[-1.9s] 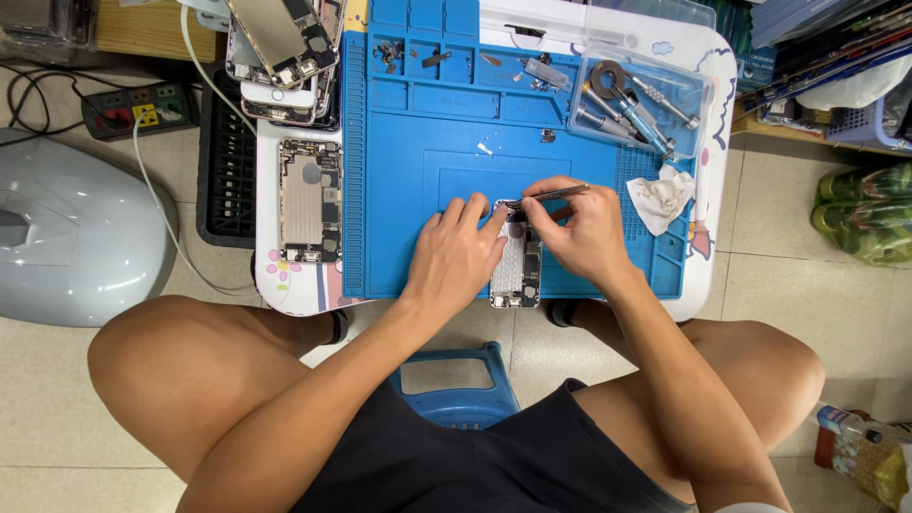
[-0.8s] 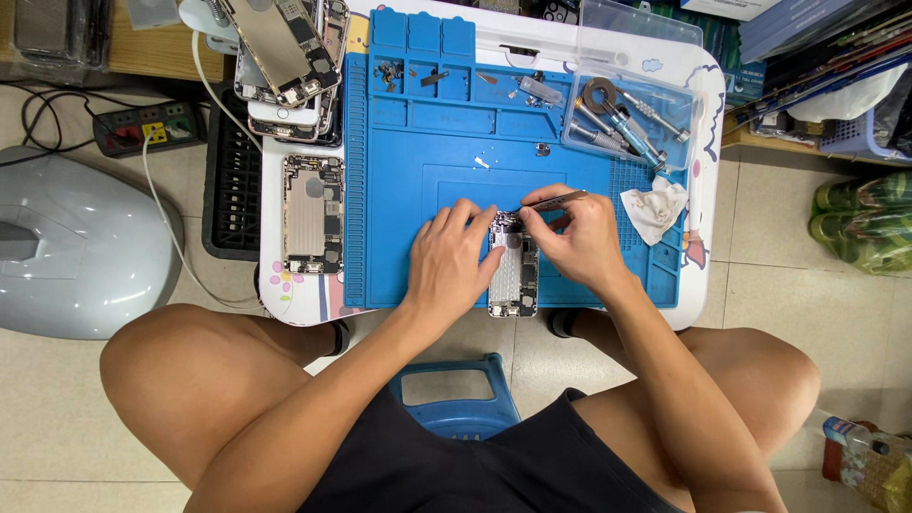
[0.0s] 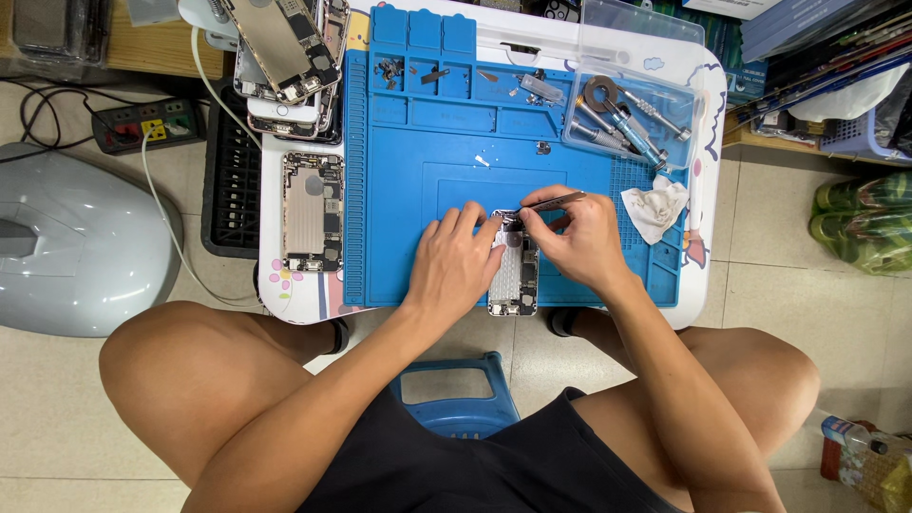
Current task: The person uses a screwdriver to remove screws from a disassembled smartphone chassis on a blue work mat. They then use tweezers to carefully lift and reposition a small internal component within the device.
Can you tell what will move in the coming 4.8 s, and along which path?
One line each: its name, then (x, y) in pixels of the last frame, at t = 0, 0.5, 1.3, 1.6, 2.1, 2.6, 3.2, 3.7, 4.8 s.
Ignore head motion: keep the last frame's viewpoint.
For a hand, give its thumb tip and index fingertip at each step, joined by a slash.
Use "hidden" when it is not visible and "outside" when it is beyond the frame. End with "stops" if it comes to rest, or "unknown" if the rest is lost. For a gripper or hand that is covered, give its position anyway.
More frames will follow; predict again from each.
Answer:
metal tweezers: (550, 202) (550, 204) (564, 170) (541, 158) (539, 156) (544, 187) (573, 227) (612, 221) (586, 216)
left hand: (499, 246)/(496, 224) (500, 245)/(499, 225) (491, 220)/(496, 204) (498, 202)/(487, 209) (495, 195)/(485, 200) (485, 177)/(483, 178) (520, 209)/(519, 209) (511, 202)/(510, 198) (495, 207)/(492, 201)
right hand: (528, 210)/(522, 208) (527, 210)/(521, 205) (544, 168)/(541, 162) (524, 157)/(523, 149) (523, 154)/(521, 148) (527, 181)/(518, 174) (553, 219)/(546, 214) (606, 211)/(596, 201) (648, 164)/(647, 144)

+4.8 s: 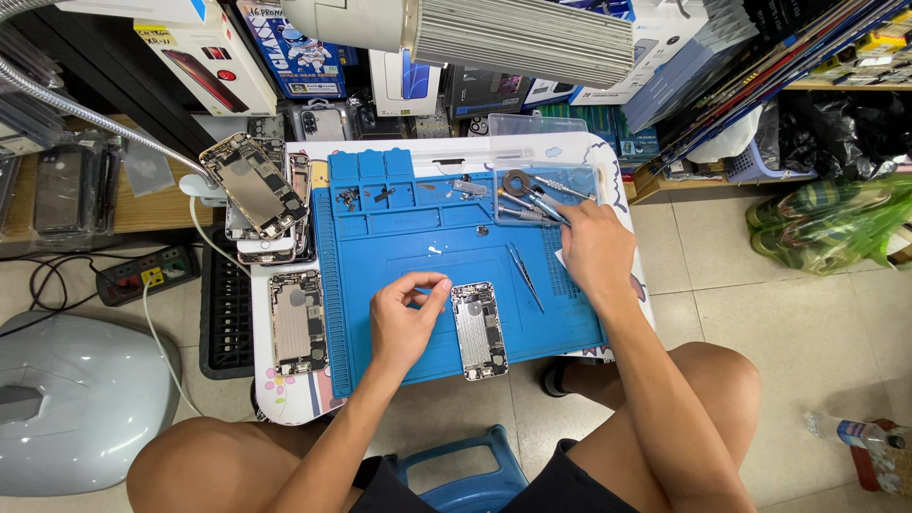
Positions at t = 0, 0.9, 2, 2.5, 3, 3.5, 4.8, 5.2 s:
light blue precision screwdriver: (549, 208) (555, 255) (531, 262) (530, 263) (528, 264) (527, 255) (484, 274) (482, 275)
left hand: (446, 285)/(444, 281) (459, 289)/(458, 284) (470, 286)/(469, 282) (468, 286)/(469, 282) (467, 288)/(468, 282) (467, 304)/(463, 290) (479, 345)/(455, 296) (479, 345)/(454, 298)
right hand: (563, 227)/(558, 212) (545, 259)/(541, 254) (498, 264)/(498, 266) (498, 267)/(498, 269) (494, 268)/(496, 270) (492, 258)/(495, 262) (462, 278)/(461, 280) (463, 279)/(462, 281)

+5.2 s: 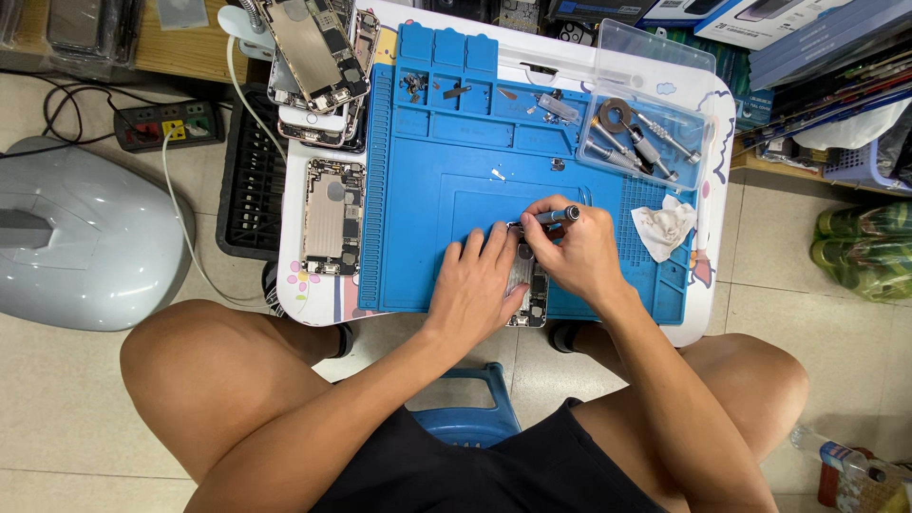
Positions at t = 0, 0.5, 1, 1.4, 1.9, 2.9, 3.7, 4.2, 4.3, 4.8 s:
right hand: (531, 217)/(528, 219) (523, 216)/(523, 218) (519, 215)/(549, 179) (533, 204)/(531, 201) (538, 196)/(525, 201) (523, 203)/(526, 192) (526, 210)/(527, 196) (532, 213)/(525, 203) (532, 206)/(535, 206) (527, 215)/(528, 201)

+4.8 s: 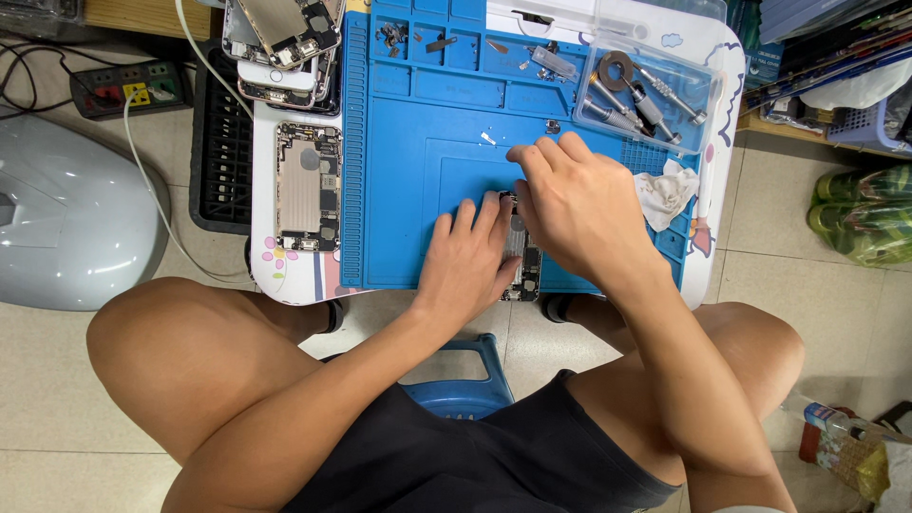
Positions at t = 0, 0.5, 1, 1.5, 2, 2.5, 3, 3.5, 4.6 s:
right hand: (520, 181)/(522, 166) (522, 181)/(520, 169) (522, 176)/(527, 167) (520, 178)/(521, 170) (522, 175)/(530, 177) (522, 180)/(525, 168) (520, 176)/(523, 174) (522, 179)/(520, 168) (689, 248)/(704, 243)

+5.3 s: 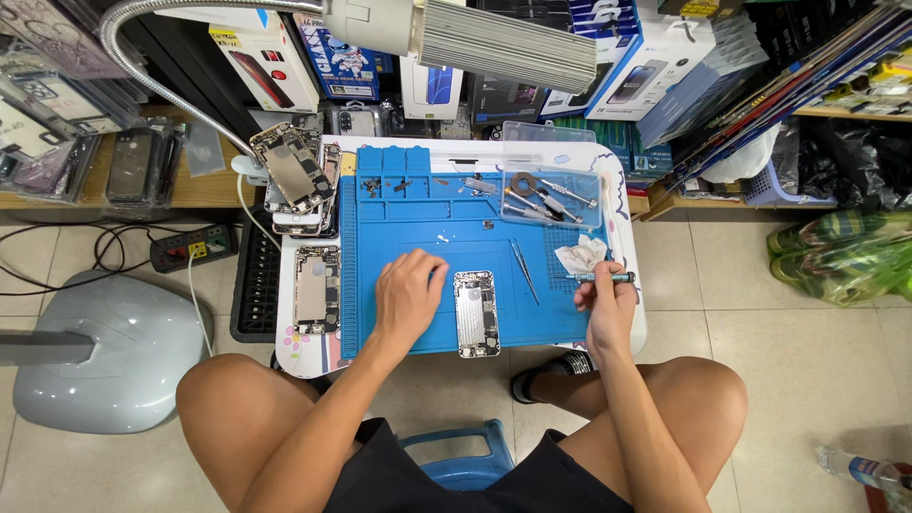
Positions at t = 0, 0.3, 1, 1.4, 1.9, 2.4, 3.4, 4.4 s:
light blue precision screwdriver: (601, 276) (604, 271) (603, 266) (588, 266) (553, 264) (551, 248) (533, 255) (529, 261)
left hand: (446, 268)/(443, 273) (443, 234)/(441, 232) (456, 230)/(447, 234) (451, 229)/(448, 231) (452, 257)/(457, 261) (452, 254)/(458, 257) (471, 255)/(477, 256) (474, 258)/(479, 257)
right hand: (605, 265)/(594, 271) (611, 258)/(599, 265) (605, 254)/(593, 261) (587, 254)/(574, 264) (561, 254)/(539, 258) (530, 241)/(530, 248) (507, 252)/(509, 249) (501, 256)/(504, 253)

